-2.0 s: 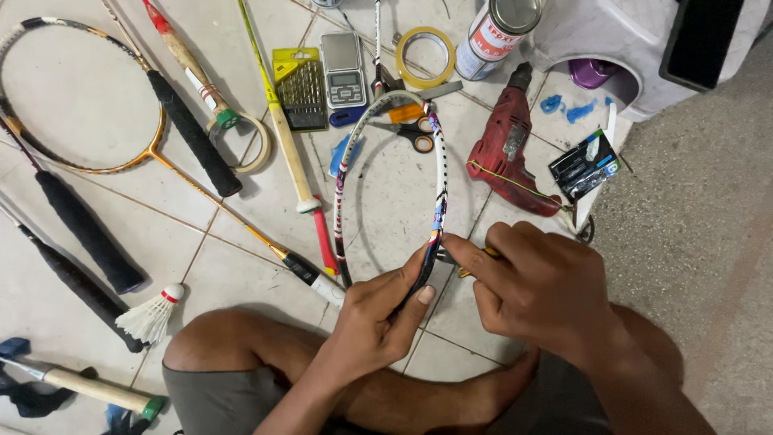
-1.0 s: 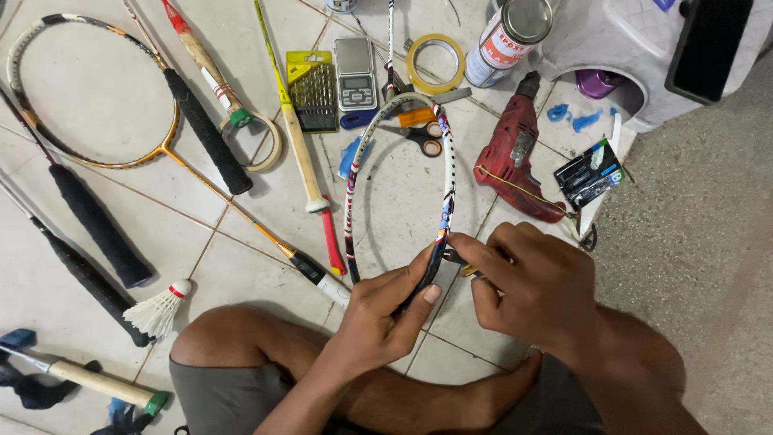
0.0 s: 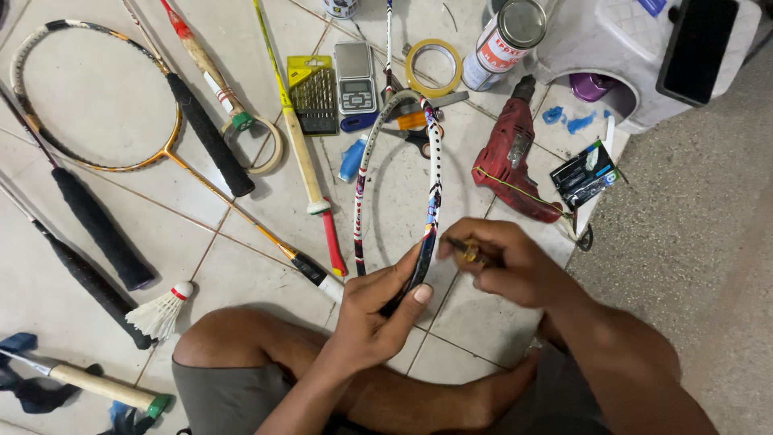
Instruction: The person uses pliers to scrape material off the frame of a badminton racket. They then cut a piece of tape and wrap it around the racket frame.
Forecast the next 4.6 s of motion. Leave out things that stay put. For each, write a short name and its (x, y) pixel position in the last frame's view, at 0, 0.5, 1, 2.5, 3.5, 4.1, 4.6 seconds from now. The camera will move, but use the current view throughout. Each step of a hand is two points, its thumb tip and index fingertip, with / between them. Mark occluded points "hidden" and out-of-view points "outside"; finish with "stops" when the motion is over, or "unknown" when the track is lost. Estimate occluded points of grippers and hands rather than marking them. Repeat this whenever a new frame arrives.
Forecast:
white and navy badminton racket: (435, 187) (450, 186) (448, 187) (439, 191) (449, 190) (463, 159) (477, 175)
yellow and black pliers: (472, 254) (473, 269) (467, 268) (453, 272) (474, 270) (544, 255) (502, 270)
left hand: (425, 289)/(422, 239) (434, 284)/(434, 240) (433, 278)/(430, 238) (427, 275)/(423, 243) (443, 289)/(437, 238) (457, 258)/(450, 209) (472, 267)/(467, 222)
right hand: (473, 279)/(441, 257) (499, 277)/(462, 246) (493, 275)/(450, 242) (487, 268)/(439, 252) (480, 293)/(450, 275) (542, 270)/(532, 214) (513, 295)/(495, 239)

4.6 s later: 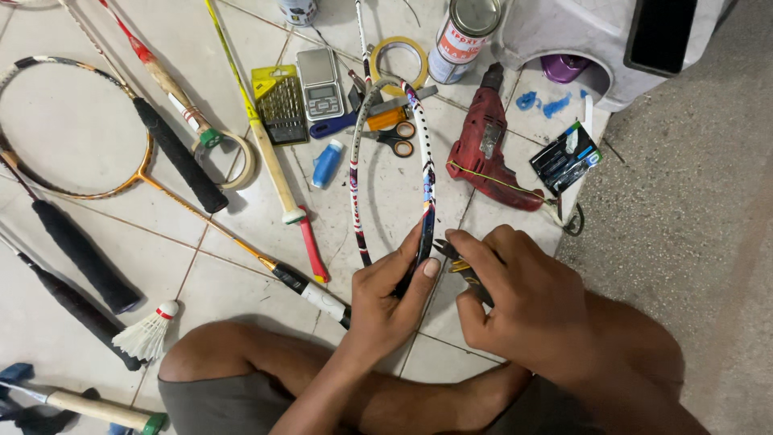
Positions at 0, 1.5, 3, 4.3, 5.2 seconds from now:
white and navy badminton racket: (429, 170) (442, 183) (435, 190) (439, 191) (401, 159)
yellow and black pliers: (464, 265) (466, 274) (453, 280) (462, 263) (483, 226)
left hand: (433, 264)/(424, 218) (439, 270)/(430, 232) (432, 277)/(426, 238) (433, 281)/(429, 245) (400, 260)/(396, 220)
right hand: (478, 289)/(453, 234) (484, 297)/(453, 242) (471, 300)/(450, 258) (481, 301)/(444, 282) (485, 244)/(471, 198)

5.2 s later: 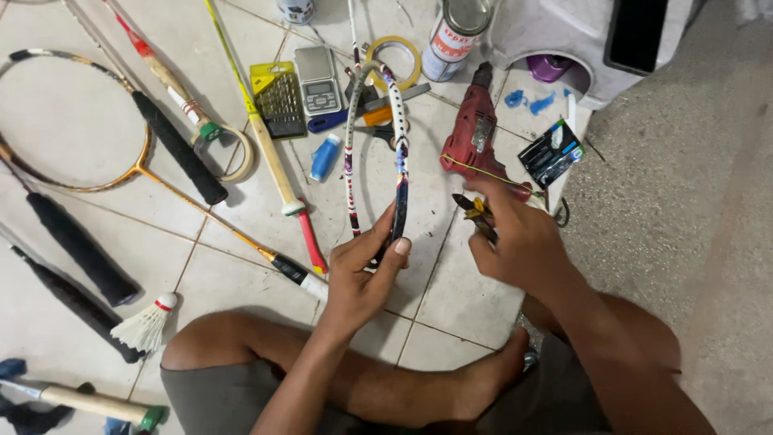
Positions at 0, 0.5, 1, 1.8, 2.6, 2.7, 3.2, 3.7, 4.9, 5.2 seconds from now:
white and navy badminton racket: (402, 146) (410, 155) (412, 156) (416, 159) (415, 159) (415, 158) (421, 160) (423, 157) (416, 148) (419, 148)
yellow and black pliers: (477, 211) (439, 241) (433, 240) (439, 249) (440, 249) (443, 248) (439, 248) (462, 227) (436, 242) (437, 242)
left hand: (401, 242)/(397, 204) (408, 244)/(400, 214) (406, 242)/(395, 211) (410, 248)/(405, 220) (411, 245)/(407, 219) (410, 250)/(406, 222) (415, 248)/(412, 222) (417, 255)/(418, 227) (411, 241)/(406, 212) (413, 242)/(411, 214)
right hand: (479, 229)/(467, 185) (462, 258)/(423, 218) (454, 252)/(417, 216) (458, 254)/(418, 227) (450, 254)/(410, 225) (457, 270)/(415, 244) (459, 256)/(419, 221) (469, 258)/(436, 229) (458, 259)/(414, 217) (463, 257)/(414, 218)

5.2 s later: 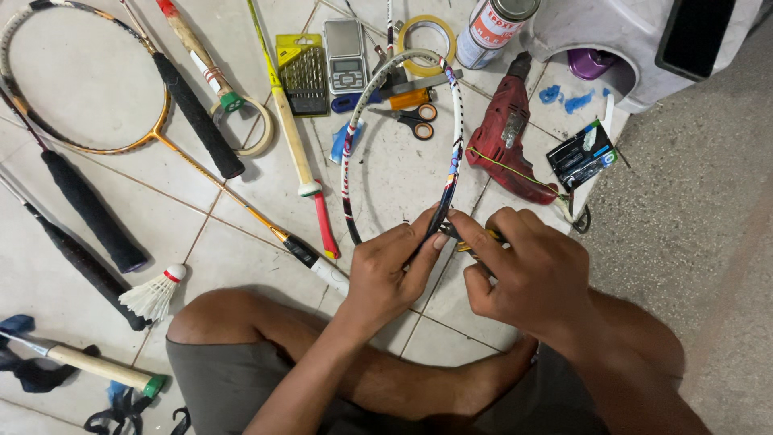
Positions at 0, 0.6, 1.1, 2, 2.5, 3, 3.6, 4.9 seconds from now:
white and navy badminton racket: (458, 138) (456, 136) (455, 139) (469, 146) (450, 128) (445, 121) (459, 119) (483, 139)
yellow and black pliers: (467, 240) (465, 244) (464, 246) (482, 243) (457, 218) (476, 204) (476, 243) (484, 250)
left hand: (441, 238)/(442, 209) (440, 241)/(441, 211) (442, 239)/(443, 211) (456, 248)/(456, 216) (425, 241)/(435, 213) (423, 236)/(431, 202) (437, 232)/(440, 203) (460, 246)/(456, 213)
right hand: (493, 259)/(446, 213) (491, 256)/(448, 213) (498, 261)/(453, 217) (488, 265)/(459, 242) (466, 234)/(460, 213) (479, 230)/(466, 176) (499, 257)/(465, 212) (521, 256)/(474, 220)

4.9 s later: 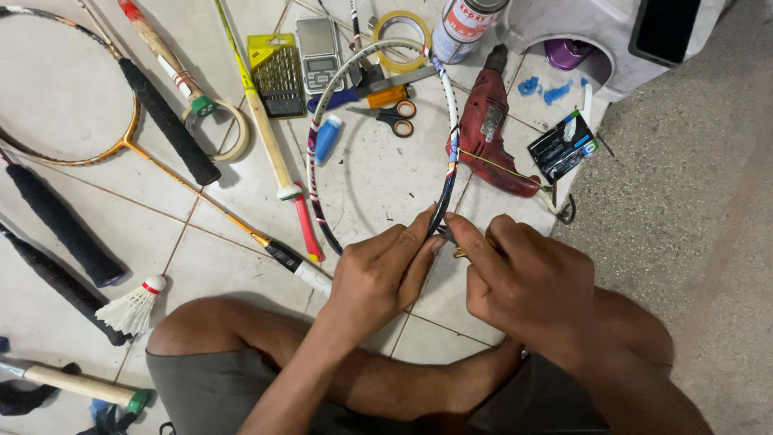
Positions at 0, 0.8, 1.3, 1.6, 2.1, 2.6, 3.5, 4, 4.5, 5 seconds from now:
white and navy badminton racket: (454, 133) (454, 127) (447, 126) (455, 125) (421, 105) (409, 94) (452, 115) (455, 125) (456, 125) (450, 118)
yellow and black pliers: (461, 247) (462, 245) (464, 244) (465, 243) (432, 226) (442, 214) (459, 231) (457, 243) stops
left hand: (436, 243)/(431, 209) (438, 241)/(440, 211) (432, 242)/(436, 212) (439, 241)/(441, 214) (393, 229)/(402, 196) (389, 220)/(398, 184) (426, 226)/(432, 201) (429, 230)/(435, 211) (430, 231)/(434, 210) (436, 240)/(437, 216)
right hand: (498, 250)/(449, 217) (494, 245)/(452, 213) (475, 266)/(442, 234) (472, 258)/(444, 224) (435, 242)/(426, 217) (450, 240)/(449, 195) (480, 254)/(447, 201) (481, 254)/(446, 212) (485, 259)/(445, 209) (464, 274)/(439, 239)

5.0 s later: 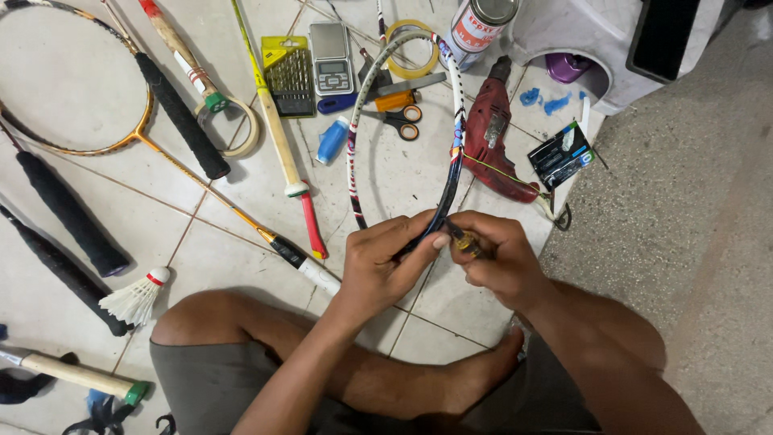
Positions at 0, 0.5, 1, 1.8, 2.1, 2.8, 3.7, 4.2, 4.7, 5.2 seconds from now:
white and navy badminton racket: (460, 121) (435, 110) (432, 109) (475, 117) (478, 125) (477, 128) (474, 129) (462, 124) (403, 127) (431, 139)
yellow and black pliers: (466, 242) (460, 228) (448, 235) (474, 245) (473, 246) (474, 246) (472, 252) (481, 243) (425, 216) (467, 188)
left hand: (442, 236)/(445, 213) (436, 242)/(442, 225) (435, 242)/(440, 220) (449, 231)/(455, 199) (448, 237)/(447, 202) (445, 237)/(451, 213) (445, 241)/(453, 219) (454, 251)/(464, 223) (322, 213)/(344, 197) (304, 224)/(336, 213)
right hand: (466, 273)/(442, 238) (455, 244)/(431, 217) (443, 240)/(448, 228) (498, 257)/(466, 211) (499, 260)/(467, 214) (498, 258)/(459, 212) (482, 262)/(454, 227) (480, 284)/(460, 248) (445, 237)/(436, 215) (445, 193)/(440, 176)

